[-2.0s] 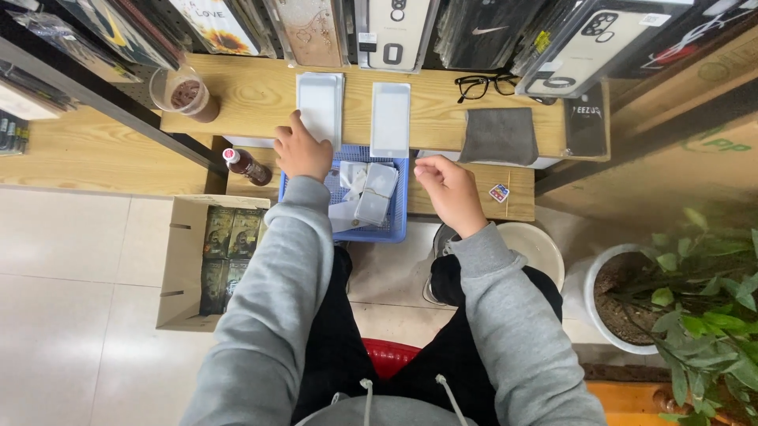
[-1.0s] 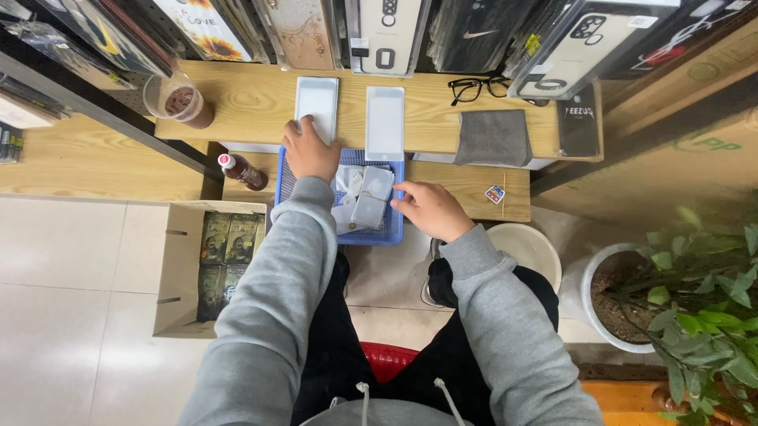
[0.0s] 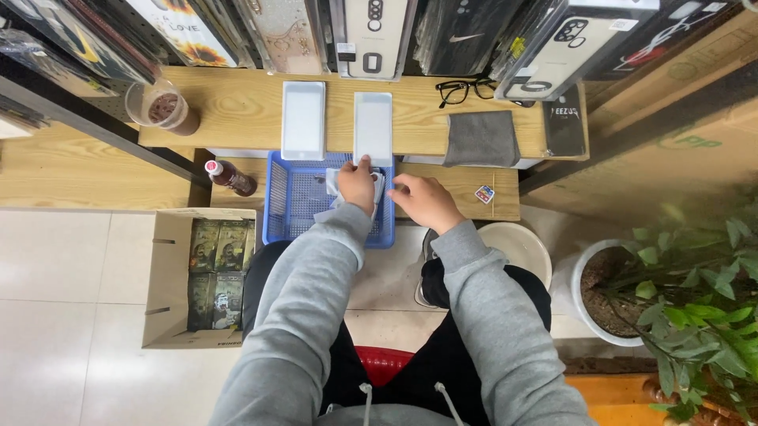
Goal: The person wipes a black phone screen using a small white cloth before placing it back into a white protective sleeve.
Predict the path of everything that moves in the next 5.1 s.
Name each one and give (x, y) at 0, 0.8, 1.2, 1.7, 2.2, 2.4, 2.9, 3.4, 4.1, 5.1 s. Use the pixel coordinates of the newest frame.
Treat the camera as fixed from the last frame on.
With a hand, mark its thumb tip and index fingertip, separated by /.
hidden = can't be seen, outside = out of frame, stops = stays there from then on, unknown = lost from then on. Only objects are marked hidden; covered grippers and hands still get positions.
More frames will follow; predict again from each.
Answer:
white protective sleeve: (373, 128) (376, 143) (347, 188) (377, 211) (379, 206) (383, 203) (414, 248) (423, 268) (417, 264) (385, 213)
black-framed glass screen protector: hidden hidden hidden hidden (389, 154) (392, 150) (443, 192) (463, 208) (438, 214) (394, 218)
left hand: (365, 158)/(368, 166) (360, 148)/(380, 145) (311, 155)/(395, 171) (350, 176)/(417, 190) (359, 180)/(418, 205) (354, 175)/(415, 202) (406, 206)/(447, 230) (425, 231)/(460, 260) (406, 200)/(466, 242) (370, 172)/(423, 185)
right hand: (391, 190)/(394, 182) (394, 176)/(390, 199) (364, 220)/(363, 249) (379, 280)/(386, 273) (373, 253)/(381, 253) (376, 240)/(398, 223) (474, 207)/(425, 161) (522, 189)/(476, 139) (496, 171)/(455, 148) (423, 200)/(415, 155)

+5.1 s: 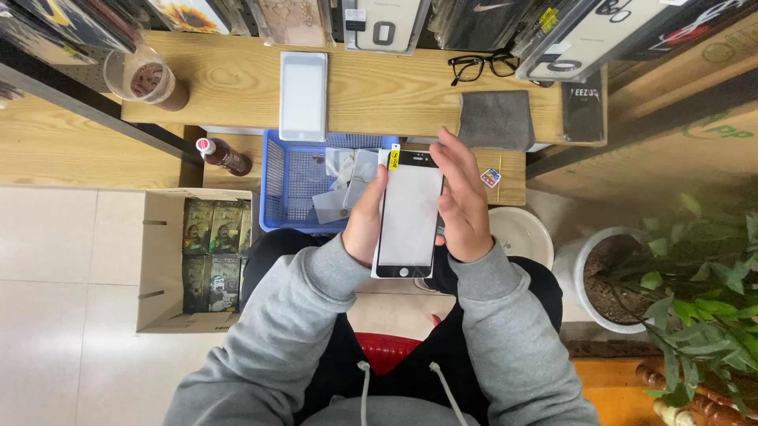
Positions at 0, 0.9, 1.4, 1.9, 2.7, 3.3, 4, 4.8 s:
white protective sleeve: (405, 215) (355, 183) (358, 180) (383, 201) (372, 192) (382, 204) (389, 223) (370, 186)
black-framed glass screen protector: (409, 214) (357, 178) (360, 179) (386, 201) (377, 193) (388, 208) (390, 225) (376, 184)
left hand: (383, 163)/(441, 178) (318, 142)/(371, 127) (328, 132)/(381, 135) (371, 156)/(411, 160) (358, 155)/(404, 157) (374, 152)/(413, 163) (410, 175)/(434, 198) (348, 138)/(403, 154)
right hand: (443, 197)/(433, 144) (366, 272)/(341, 227) (362, 296)/(336, 250) (391, 249)/(370, 204) (360, 297)/(335, 247) (384, 257)/(365, 207) (423, 216)/(424, 157) (358, 284)/(332, 242)

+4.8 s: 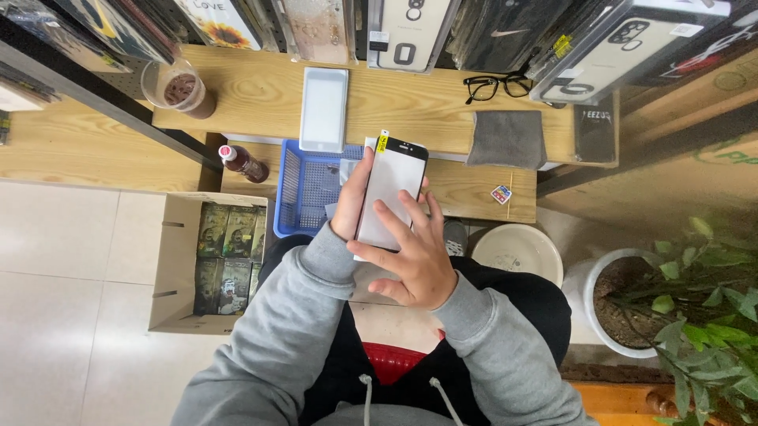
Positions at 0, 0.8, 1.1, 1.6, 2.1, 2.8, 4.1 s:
white protective sleeve: (386, 196) (405, 230) (401, 219) (416, 197) (412, 203) (424, 243) (401, 221)
black-framed glass screen protector: (392, 195) (406, 231) (411, 220) (427, 201) (453, 220) (466, 220) (411, 206)
left hand: (367, 150)/(419, 168) (422, 187)/(450, 205) (415, 180)/(443, 189) (450, 210)/(429, 163) (435, 209)/(428, 178) (443, 196)/(463, 212) (390, 174)/(426, 174)
right hand: (371, 291)/(348, 249) (438, 227)/(437, 174) (444, 203)/(457, 159) (447, 193)/(447, 163) (512, 182)/(469, 152) (532, 189)/(492, 152) (424, 237)/(417, 189)

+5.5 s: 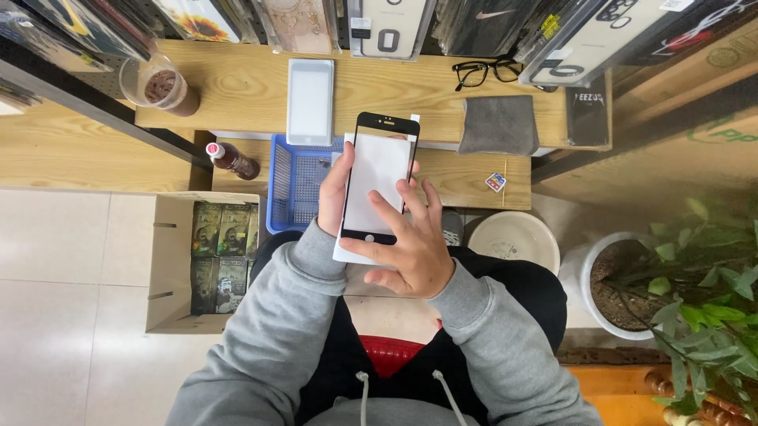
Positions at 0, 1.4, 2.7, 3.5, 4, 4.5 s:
white protective sleeve: (372, 198) (371, 195) (392, 218) (398, 229) (404, 231) (410, 225)
black-framed glass screen protector: (379, 180) (374, 174) (406, 208) (416, 220) (422, 227) (485, 223)
left hand: (347, 147)/(403, 139) (343, 131)/(403, 146) (400, 164)/(433, 188) (417, 199)/(442, 202) (413, 192)/(447, 198) (434, 203)/(445, 204)
right hand: (368, 281)/(340, 247) (367, 285)/(345, 237) (408, 246)/(390, 195) (475, 207)/(469, 146) (491, 202)/(445, 152) (551, 190)/(487, 150)

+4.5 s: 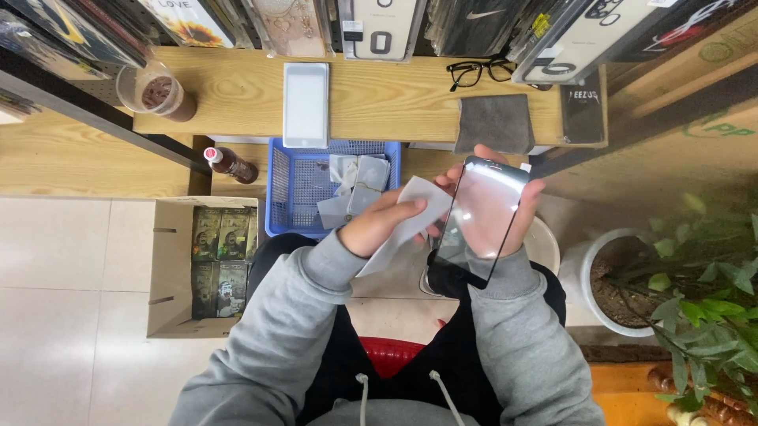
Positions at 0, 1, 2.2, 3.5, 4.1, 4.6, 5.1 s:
white protective sleeve: (405, 225) (384, 180) (390, 180) (409, 192) stops
black-framed glass screen protector: (480, 221) (479, 228) (476, 233) (462, 232) (503, 230) (505, 229) (511, 228)
left hand: (429, 202)/(441, 203) (400, 174)/(391, 141) (408, 178)/(404, 149) (435, 193)/(432, 164) (426, 195)/(424, 167) (426, 195)/(424, 172) (427, 196)/(423, 174)
right hand: (545, 187)/(480, 149) (528, 178)/(458, 159) (508, 175)/(433, 179) (491, 168)/(429, 168) (514, 159)/(452, 182) (508, 158)/(446, 185) (513, 161)/(446, 192)

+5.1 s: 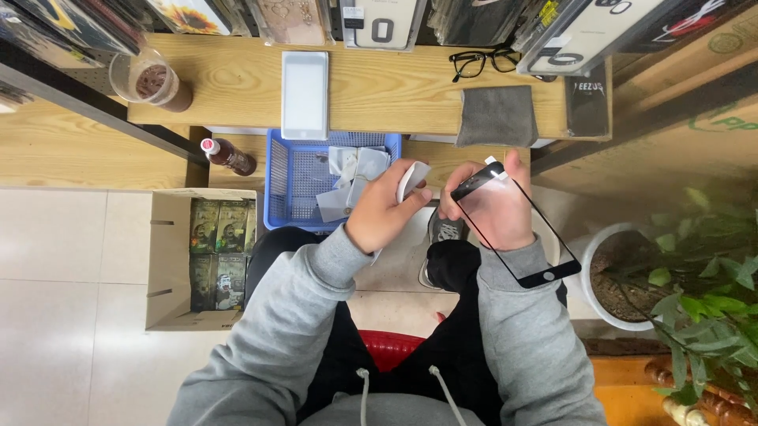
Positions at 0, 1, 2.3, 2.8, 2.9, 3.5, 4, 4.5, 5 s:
white protective sleeve: (411, 185) (413, 186) (414, 188) (415, 188) (415, 188) (415, 189) (416, 189) (414, 197) (433, 248)
black-framed glass screen protector: (514, 224) (493, 224) (490, 228) stops
left hand: (429, 190)/(425, 167) (431, 193)/(425, 174) (433, 195)/(428, 175) (433, 196)/(428, 176) (434, 196)/(428, 176) (434, 197)/(428, 177) (434, 197)/(428, 177) (432, 197)/(427, 169) (452, 219)/(460, 231)
right hand: (517, 154)/(447, 186) (540, 161)/(458, 163) (544, 169)/(462, 161) (544, 170)/(463, 161) (545, 171)/(462, 162) (544, 174)/(460, 164) (545, 177)/(462, 170) stops

